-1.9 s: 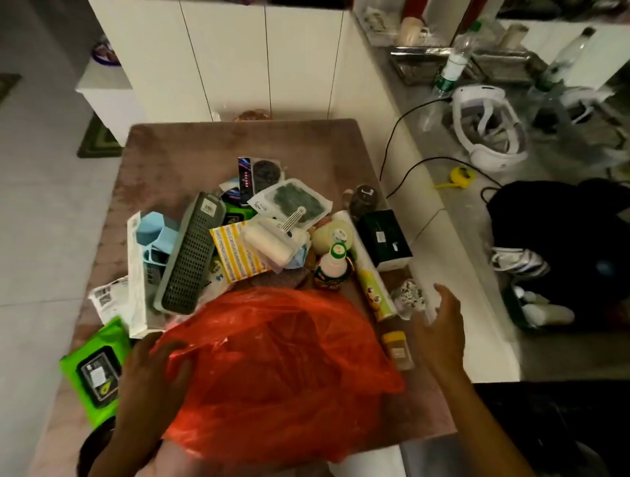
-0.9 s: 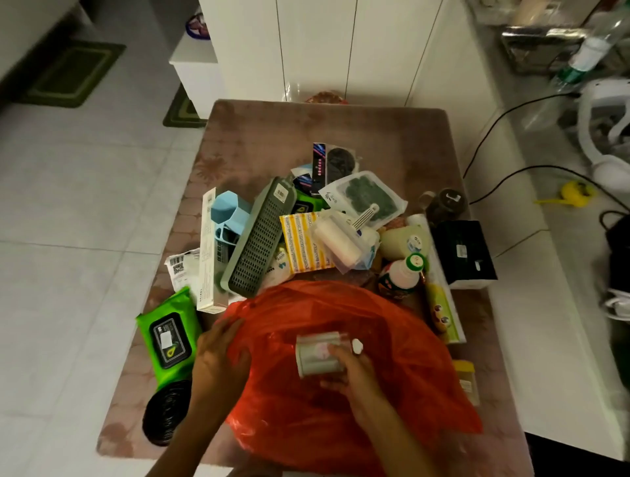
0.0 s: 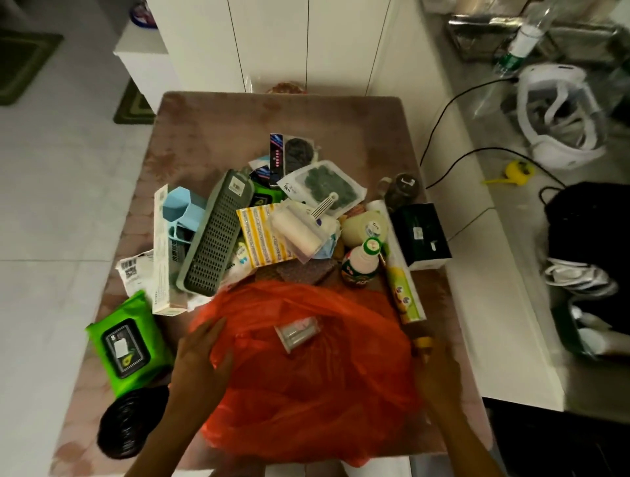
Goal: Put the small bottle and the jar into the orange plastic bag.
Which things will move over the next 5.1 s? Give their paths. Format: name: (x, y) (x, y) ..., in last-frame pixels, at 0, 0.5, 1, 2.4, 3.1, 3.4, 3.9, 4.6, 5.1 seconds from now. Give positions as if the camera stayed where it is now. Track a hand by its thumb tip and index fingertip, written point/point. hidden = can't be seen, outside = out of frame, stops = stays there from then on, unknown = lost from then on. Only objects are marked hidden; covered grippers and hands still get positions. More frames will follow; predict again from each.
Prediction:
orange plastic bag: (305, 372) (309, 373) (306, 370) (299, 345) (292, 349) (304, 353) (299, 362) (280, 362) (280, 362)
small jar with yellow lid: (423, 349) (320, 334) (330, 328) stops
small bottle with green cap: (361, 263) (361, 263) (361, 260) (235, 326) stops
lint roller with clear cover: (299, 230) (299, 230) (299, 230) (299, 230) (288, 365) (296, 378) (256, 366) (247, 379) (247, 379)
black round jar: (132, 422) (132, 422) (132, 422) (132, 422) (132, 422) (132, 422) (132, 422) (146, 410) (60, 354)
left hand: (233, 348)/(225, 325) (242, 341)/(238, 317) (243, 347)/(240, 316) (207, 334)/(197, 296) (194, 332)/(184, 301) (219, 374)/(202, 337) (195, 405)/(203, 337) (173, 437)/(152, 380) (79, 376)/(44, 336)
right hand: (424, 341)/(437, 337) (311, 348)/(322, 308) (367, 263)/(383, 241) (270, 276)/(270, 270) (290, 418)/(296, 338) (278, 400)/(312, 365) (243, 376)/(282, 335) (286, 355)/(291, 345) (297, 345)/(294, 330)

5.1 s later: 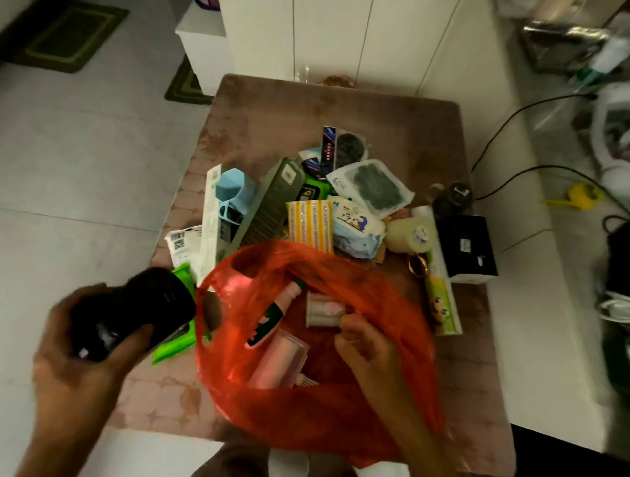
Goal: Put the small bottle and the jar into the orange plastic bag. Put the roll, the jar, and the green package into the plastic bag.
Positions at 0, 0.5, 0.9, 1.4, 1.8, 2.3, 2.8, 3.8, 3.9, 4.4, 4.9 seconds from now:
orange plastic bag: (320, 354) (320, 354) (322, 347) (344, 343) (341, 352) (335, 352) (338, 347) (346, 347) (345, 349) (334, 342) (336, 350)
black round jar: (133, 313) (357, 363) (337, 340) (337, 356) stops
cling film roll: (437, 272) (437, 272) (437, 272) (430, 259) (522, 259) (324, 256) (360, 299) (325, 318) stops
cream cup with gold ring handle: (409, 235) (409, 235) (409, 235) (409, 235) (409, 235) (409, 235) (409, 235) (417, 233) (439, 225) (391, 352) (359, 346)
left hand: (144, 336)/(114, 293) (280, 320)/(273, 289) (265, 311)/(259, 281) (282, 306)/(289, 282) (280, 306)/(293, 280) (245, 273)/(252, 255) (239, 271)/(246, 252) (263, 292)/(274, 274) (266, 292)/(276, 274) (376, 385)/(379, 315) (377, 368)/(359, 306)
right hand: (337, 339)/(337, 325) (342, 368)/(359, 329) (326, 353)/(343, 322) (417, 307)/(432, 306) (472, 324)/(467, 304) (318, 300)/(321, 254) (353, 306)/(353, 279) (422, 256)/(420, 259) (443, 256)/(438, 255) (422, 351)/(413, 351) (426, 372)/(426, 363)

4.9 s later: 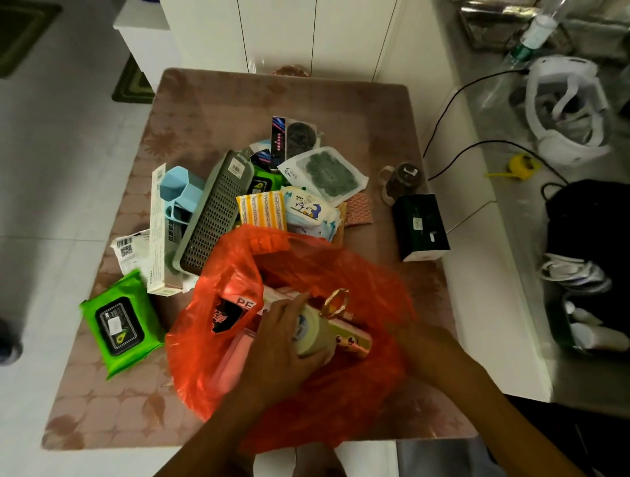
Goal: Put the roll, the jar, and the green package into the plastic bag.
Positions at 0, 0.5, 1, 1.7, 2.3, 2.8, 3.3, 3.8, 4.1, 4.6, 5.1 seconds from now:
orange plastic bag: (290, 339) (317, 335) (314, 339) (296, 324) (296, 324) (322, 326) (298, 310) (287, 321) (296, 326) (307, 305) (308, 317)
cream cup with gold ring handle: (311, 332) (379, 369) (368, 373) hidden hidden hidden (364, 369) stops
green wipes pack: (120, 324) (120, 324) (120, 324) (121, 314) (185, 244) (311, 320) (257, 339) stops
yellow striped sponge cloth: (262, 211) (262, 211) (262, 211) (262, 211) (262, 211) (262, 211) (262, 211) (301, 218) (283, 286) (294, 275) (294, 275)
light blue wipes pack: (311, 214) (311, 214) (311, 214) (311, 214) (311, 214) (311, 214) (311, 214) (311, 214) (311, 214) (300, 214) (336, 217)
left hand: (332, 352)/(312, 294) (381, 387)/(378, 341) (370, 383)/(362, 339) (170, 321)/(107, 308) (227, 288)/(168, 211) (223, 292)/(229, 285) (177, 267)/(192, 271) (168, 256)/(195, 252) (175, 240)/(203, 248) (183, 251)/(209, 258) (190, 254)/(215, 262)
right hand: (383, 350)/(384, 341) (444, 335)/(442, 346) (425, 360)/(418, 351) (296, 333)/(283, 326) (263, 287)/(275, 260) (298, 349)/(303, 304) (287, 209)/(293, 199) (323, 226)/(326, 208) (306, 299)/(294, 294) (296, 226)/(314, 193) (340, 221)/(356, 200)

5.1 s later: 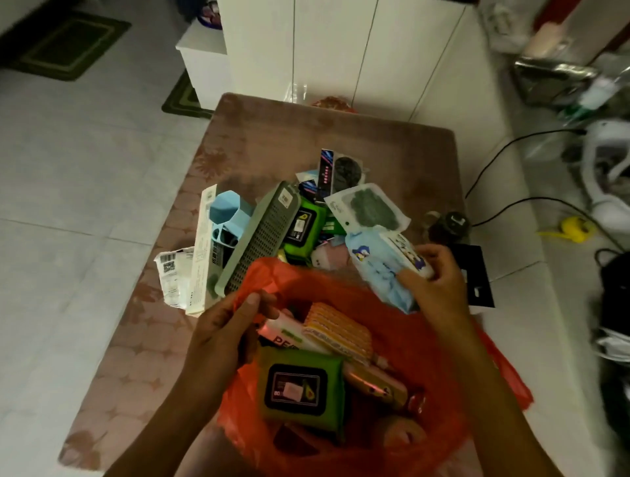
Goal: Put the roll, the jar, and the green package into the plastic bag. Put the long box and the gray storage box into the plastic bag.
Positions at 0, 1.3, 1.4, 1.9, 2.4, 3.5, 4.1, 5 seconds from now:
orange plastic bag: (359, 374) (362, 376) (367, 372) (358, 373) (350, 365) (351, 363) (351, 363) (358, 381)
light blue wipes pack: (389, 266) (382, 349) stops
black box: (472, 277) (481, 274) (470, 272) (505, 264) (277, 307) (281, 291) stops
long white and green foil box: (203, 250) (203, 250) (203, 250) (203, 250) (203, 250) (150, 214) (382, 272) (337, 275)
left hand: (253, 295)/(274, 305) (292, 303)/(309, 308) (290, 301)/(303, 308) (247, 266)/(267, 271) (219, 270)/(257, 285) (160, 266)/(162, 256) (319, 328)/(328, 296) (233, 300)/(250, 302)
right hand: (395, 272)/(414, 252) (459, 283)/(478, 274) (455, 287)/(489, 270) (487, 299)/(520, 271) (306, 322)/(303, 294) (370, 326)/(363, 316) (382, 263)/(371, 247) (357, 330)/(351, 283)

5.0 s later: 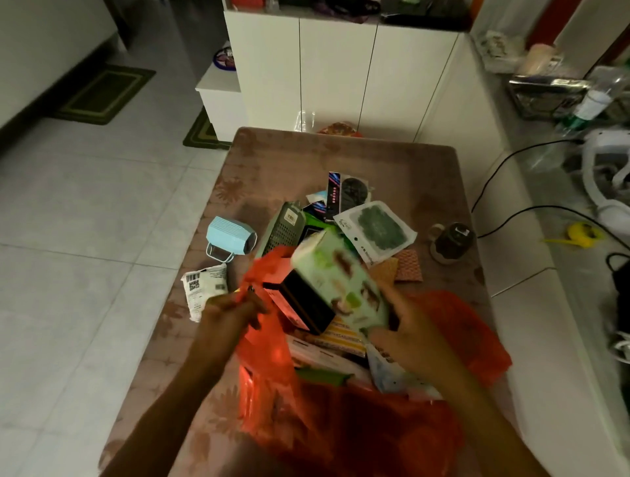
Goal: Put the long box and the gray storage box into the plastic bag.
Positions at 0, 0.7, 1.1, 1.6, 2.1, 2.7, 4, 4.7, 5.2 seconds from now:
orange plastic bag: (369, 384) (356, 363) (356, 363) (356, 363) (356, 363) (357, 378) (349, 363) (358, 366) (375, 367)
long white and green foil box: (345, 283) (336, 378) (329, 375) (349, 366) stops
gray perforated storage box: (281, 234) (281, 234) (256, 251) (243, 226) (390, 266) (329, 342) (326, 322) stops
white packet with QR code: (205, 290) (205, 290) (205, 290) (205, 290) (205, 290) (205, 290) (205, 290) (207, 292) (258, 276)
left hand: (253, 309)/(268, 310) (229, 298)/(250, 318) (227, 280)/(223, 287) (221, 259)/(227, 257) (323, 309)/(329, 304) (242, 223)/(265, 235) (185, 307)/(213, 318) (215, 300)/(210, 300) (245, 275)/(255, 264)
right hand: (365, 333)/(357, 290) (316, 390)/(304, 357) (324, 358)/(323, 347) (366, 353)/(364, 343) (406, 268)/(385, 251) (345, 369)/(324, 315) (432, 287)/(469, 259) (395, 321)/(425, 289) (457, 294)/(500, 261)

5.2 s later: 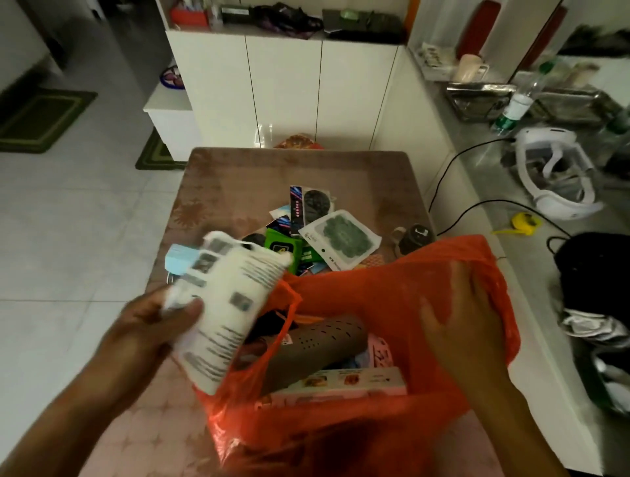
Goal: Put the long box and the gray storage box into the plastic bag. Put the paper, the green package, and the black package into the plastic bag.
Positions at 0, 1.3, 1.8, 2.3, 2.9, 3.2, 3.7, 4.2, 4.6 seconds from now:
orange plastic bag: (354, 379) hidden (335, 370) (338, 378) (339, 373) (320, 375) (334, 367) (339, 360) (323, 353)
white packet with QR code: (222, 307) (389, 331) (389, 331) (389, 331) (389, 331) hidden hidden hidden hidden
white and yellow tissue pack: hidden hidden (148, 340) (188, 243) (394, 387) stops

